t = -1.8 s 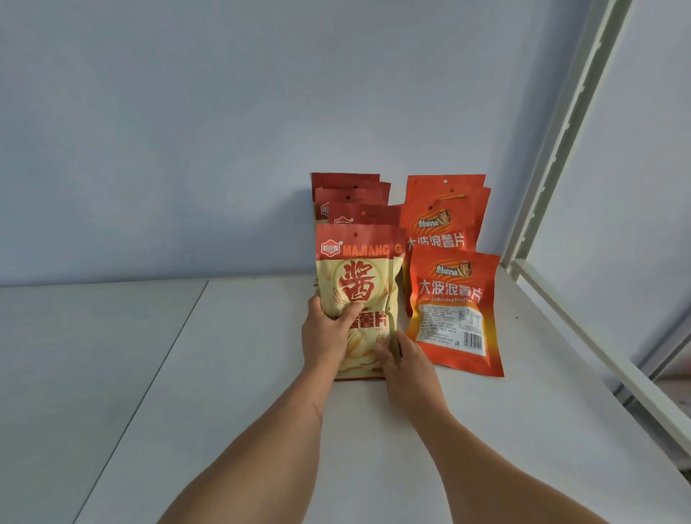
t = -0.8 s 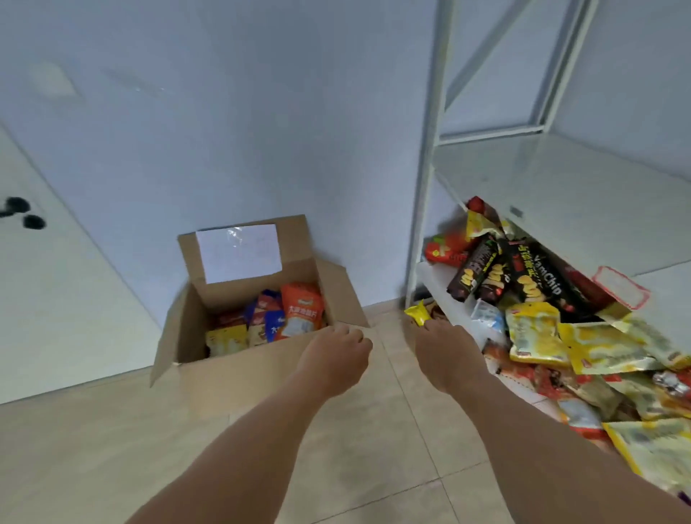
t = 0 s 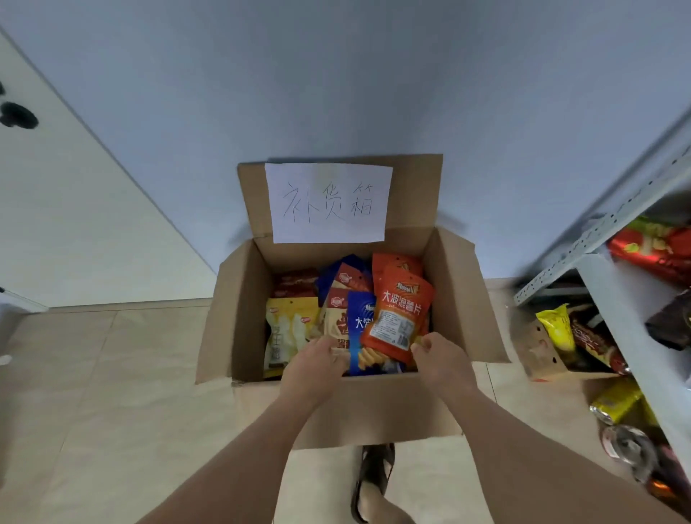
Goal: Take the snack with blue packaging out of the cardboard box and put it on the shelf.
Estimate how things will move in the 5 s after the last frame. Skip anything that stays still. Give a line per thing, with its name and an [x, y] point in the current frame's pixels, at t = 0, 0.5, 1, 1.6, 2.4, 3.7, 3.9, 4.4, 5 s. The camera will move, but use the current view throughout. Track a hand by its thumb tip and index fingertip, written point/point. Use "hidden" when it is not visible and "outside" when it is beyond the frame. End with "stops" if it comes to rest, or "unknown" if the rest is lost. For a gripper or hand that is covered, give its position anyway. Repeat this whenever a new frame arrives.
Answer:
orange wavy chip bag: [397, 313] [397, 308] [399, 312] [441, 295] hidden hidden hidden hidden hidden
blue wavy chip bag: [365, 332] [364, 331] [362, 330] [362, 323] outside hidden hidden hidden hidden
left hand: [345, 352]/[341, 343] [364, 336]/[353, 338] [366, 340]/[365, 339] [353, 337]/[353, 336] outside unknown
right hand: [413, 342]/[419, 348] [391, 314]/[405, 321] [391, 314]/[398, 319] [439, 308]/[442, 302] unknown

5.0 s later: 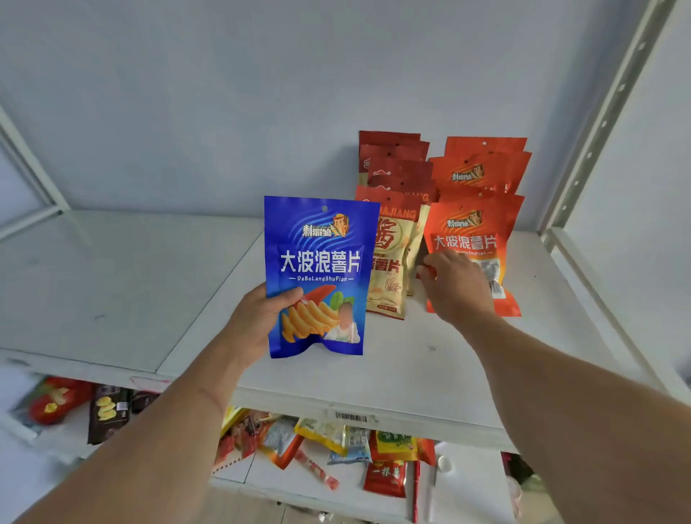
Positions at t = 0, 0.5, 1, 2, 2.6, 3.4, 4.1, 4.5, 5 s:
blue wavy chip bag: [318, 276] [260, 246] [281, 203] [308, 187] stops
left hand: [302, 290]/[304, 281] [249, 258]/[250, 249] [272, 215]/[272, 211] [294, 198]/[294, 200] [140, 299]/[144, 301] outside outside outside outside
right hand: [424, 265]/[426, 266] [313, 273]/[320, 273] [303, 235]/[308, 235] [315, 233]/[321, 236] [188, 291]/[198, 290] outside outside outside outside

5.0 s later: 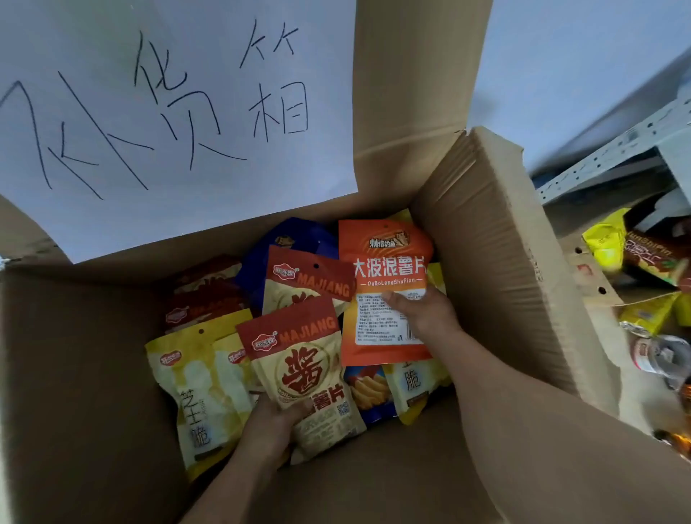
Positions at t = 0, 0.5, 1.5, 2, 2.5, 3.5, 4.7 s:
orange wavy chip bag: [385, 292] [429, 284] hidden hidden hidden hidden hidden
brown and cream Majiang chip bag: [302, 378] [291, 406] hidden hidden hidden hidden hidden
left hand: [312, 405]/[303, 387] [302, 445]/[298, 425] unknown
right hand: [379, 295]/[395, 295] [463, 330]/[460, 319] unknown

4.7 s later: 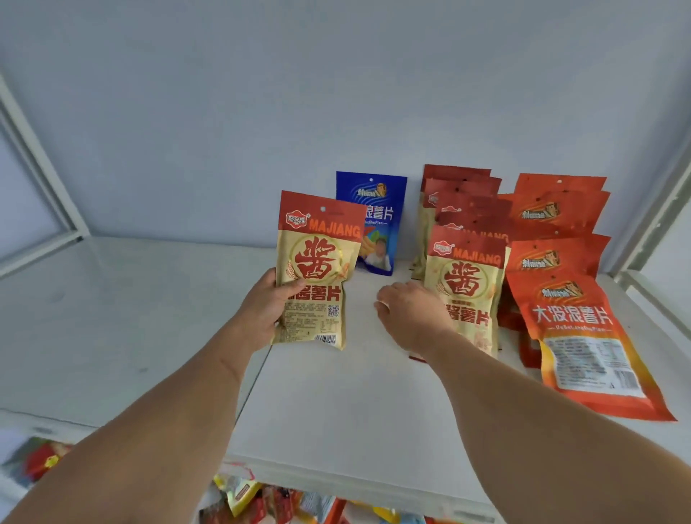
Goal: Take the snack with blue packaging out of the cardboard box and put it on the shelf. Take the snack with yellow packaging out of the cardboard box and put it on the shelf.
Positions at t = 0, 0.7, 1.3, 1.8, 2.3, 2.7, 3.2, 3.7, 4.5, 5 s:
brown and cream Majiang chip bag: [316, 269] [299, 224] stops
left hand: [306, 282]/[304, 273] [290, 228]/[289, 227] [277, 223]/[272, 230] [150, 341]/[151, 337] outside unknown
right hand: [379, 296]/[382, 302] [308, 264]/[314, 270] [304, 266]/[313, 263] [209, 328]/[218, 324] outside unknown

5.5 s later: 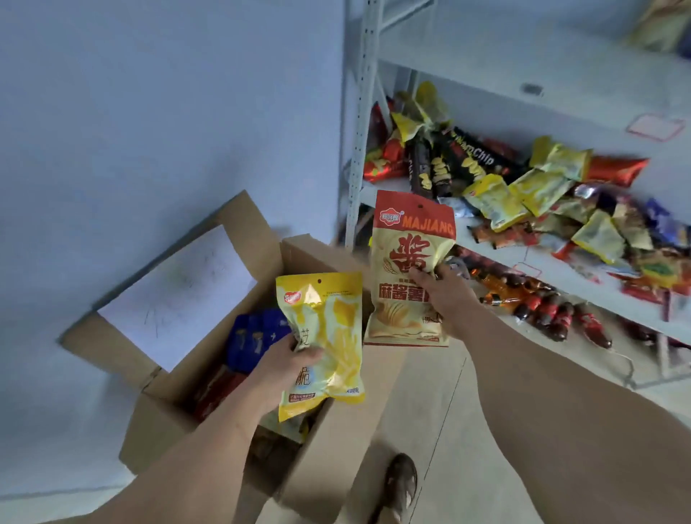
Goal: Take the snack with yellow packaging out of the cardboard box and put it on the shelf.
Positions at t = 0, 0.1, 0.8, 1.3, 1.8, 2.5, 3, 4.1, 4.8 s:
brown and cream Majiang chip bag: [409, 269] [446, 253] outside outside outside [671, 13] [676, 12] stops
yellow cheese crisp bag: [322, 342] [351, 330] [590, 155] [641, 47] [641, 17] [632, 17] [658, 5] outside outside
left hand: [325, 354]/[324, 342] [353, 341]/[352, 327] [580, 168]/[571, 161] [638, 57]/[622, 60] [644, 25]/[617, 39] [628, 26]/[612, 33] [641, 21]/[640, 17] outside outside/[582, 4]
right hand: [406, 269]/[411, 267] [445, 249]/[449, 251] outside outside outside [677, 8]/[690, 16] outside [617, 13]/[613, 23] [598, 29]/[597, 39]

